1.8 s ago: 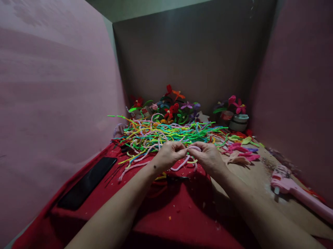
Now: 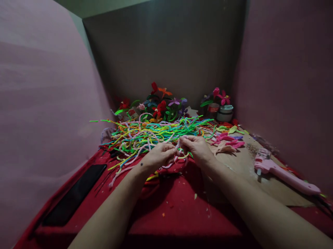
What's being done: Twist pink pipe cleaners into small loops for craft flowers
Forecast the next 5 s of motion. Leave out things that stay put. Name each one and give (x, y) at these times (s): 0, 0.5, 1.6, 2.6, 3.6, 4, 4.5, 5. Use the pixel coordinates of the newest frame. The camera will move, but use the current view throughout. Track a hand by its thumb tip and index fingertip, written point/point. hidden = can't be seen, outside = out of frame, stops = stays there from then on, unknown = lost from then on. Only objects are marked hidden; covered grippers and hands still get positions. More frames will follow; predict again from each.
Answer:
lilac-pink pipe cleaner petal: (179, 145) (179, 142) (178, 148) (175, 144) (173, 141) (178, 143) (224, 142) (228, 154)
left hand: (180, 150)/(177, 158) (177, 149)/(179, 157) (180, 150)/(175, 157) (176, 141)/(175, 139) (177, 142)/(177, 147) (184, 141)/(183, 148) (233, 146)/(228, 152) (203, 131)/(200, 135)
right hand: (180, 138)/(180, 146) (183, 135)/(181, 137) (178, 142)/(179, 149) (174, 145)/(175, 153) (174, 148)/(175, 155) (172, 154)/(173, 161) unknown

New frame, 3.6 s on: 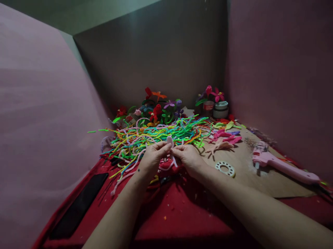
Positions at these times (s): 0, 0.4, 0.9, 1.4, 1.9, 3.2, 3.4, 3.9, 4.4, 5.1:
lilac-pink pipe cleaner petal: (170, 143) (175, 145) (221, 139) (226, 150) stops
long lilac-pink pipe cleaner: (166, 169) (166, 169) (165, 169) (164, 169) (162, 170) (158, 159) (154, 164) (155, 179) (164, 178) (164, 178)
left hand: (172, 144)/(173, 149) (178, 143)/(179, 150) (228, 143)/(224, 149) (196, 131)/(194, 135) (144, 142)/(145, 143) (137, 163)/(136, 168) (140, 157)/(140, 159) (143, 144)/(144, 144) (145, 154)/(145, 155) (155, 156)/(150, 145)
right hand: (169, 150)/(171, 157) (169, 157)/(170, 163) unknown

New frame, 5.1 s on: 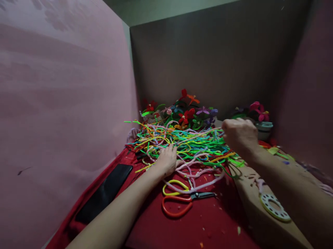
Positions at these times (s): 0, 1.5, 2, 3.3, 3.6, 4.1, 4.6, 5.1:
pale peach-pink pipe cleaner: (214, 131) (222, 150) (210, 158) (208, 158) (211, 159) (207, 159) stops
left hand: (183, 161)/(178, 147) (211, 152)/(209, 154) (213, 153)/(211, 152) (211, 151)/(211, 156) (212, 156)/(211, 159) (210, 155)/(205, 161) (211, 157)/(208, 162) (211, 157)/(207, 163)
right hand: (227, 130)/(223, 131) (215, 155)/(213, 152) (209, 168)/(206, 171) (212, 165)/(209, 167) (212, 162)/(213, 167) (210, 162)/(210, 172) (212, 165)/(209, 170) (211, 164)/(207, 170)

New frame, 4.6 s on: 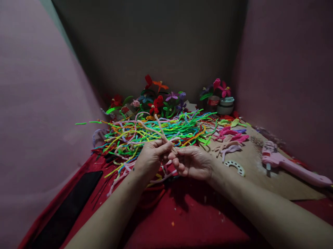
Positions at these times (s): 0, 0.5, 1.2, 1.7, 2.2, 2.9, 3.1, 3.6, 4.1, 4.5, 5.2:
pale peach-pink pipe cleaner: (171, 147) (171, 147) (173, 148) (173, 148) (171, 155) (172, 149) (172, 150) (170, 147) (169, 147) (168, 149) (173, 155)
left hand: (173, 143)/(172, 149) (173, 143)/(171, 150) (174, 145)/(171, 151) (176, 146)/(174, 153) (173, 152)/(176, 153) (172, 147)/(169, 148) (172, 150)/(174, 149) (169, 146)/(167, 154) (170, 148)/(167, 153) (170, 151)/(165, 156) (172, 153)/(171, 157)
right hand: (176, 151)/(172, 156) (173, 151)/(171, 157) (174, 153)/(176, 160) (176, 153)/(181, 159) (176, 154)/(177, 159) (176, 149)/(177, 157) (175, 150)/(178, 158) (172, 153)/(174, 162) (173, 149)/(174, 155) (175, 150)/(171, 150) (172, 157)/(174, 165)

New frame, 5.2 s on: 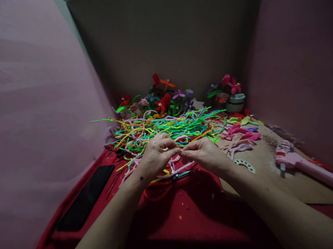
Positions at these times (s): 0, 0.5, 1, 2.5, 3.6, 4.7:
pale peach-pink pipe cleaner: (181, 151) (181, 154) (183, 158) (193, 142) (187, 141) (186, 141)
left hand: (180, 149)/(178, 153) (181, 147)/(179, 150) (183, 146)/(180, 150) (190, 154)/(186, 159) (184, 143)/(180, 148) (185, 149)/(183, 155)
right hand: (180, 153)/(182, 161) (178, 154)/(178, 160) (178, 156)/(181, 162) (190, 141)/(188, 140) (187, 143)/(188, 149) (186, 150)/(185, 149)

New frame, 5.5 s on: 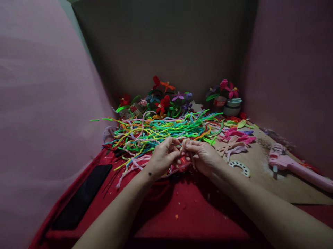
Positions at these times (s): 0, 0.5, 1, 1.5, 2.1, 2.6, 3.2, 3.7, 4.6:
left hand: (184, 154)/(181, 147) (181, 162)/(180, 160) (184, 150)/(184, 157) (186, 151)/(183, 155) (179, 145)/(177, 150) (181, 146)/(178, 151) (182, 147)/(178, 151) (184, 147)/(180, 152) (188, 149)/(183, 149)
right hand: (184, 146)/(185, 149) (185, 143)/(186, 146) (183, 144)/(184, 148) (184, 151)/(184, 149) (183, 149)/(184, 153) (186, 141)/(188, 143) (188, 143)/(188, 144) (186, 143)/(187, 146) (188, 139)/(186, 145)

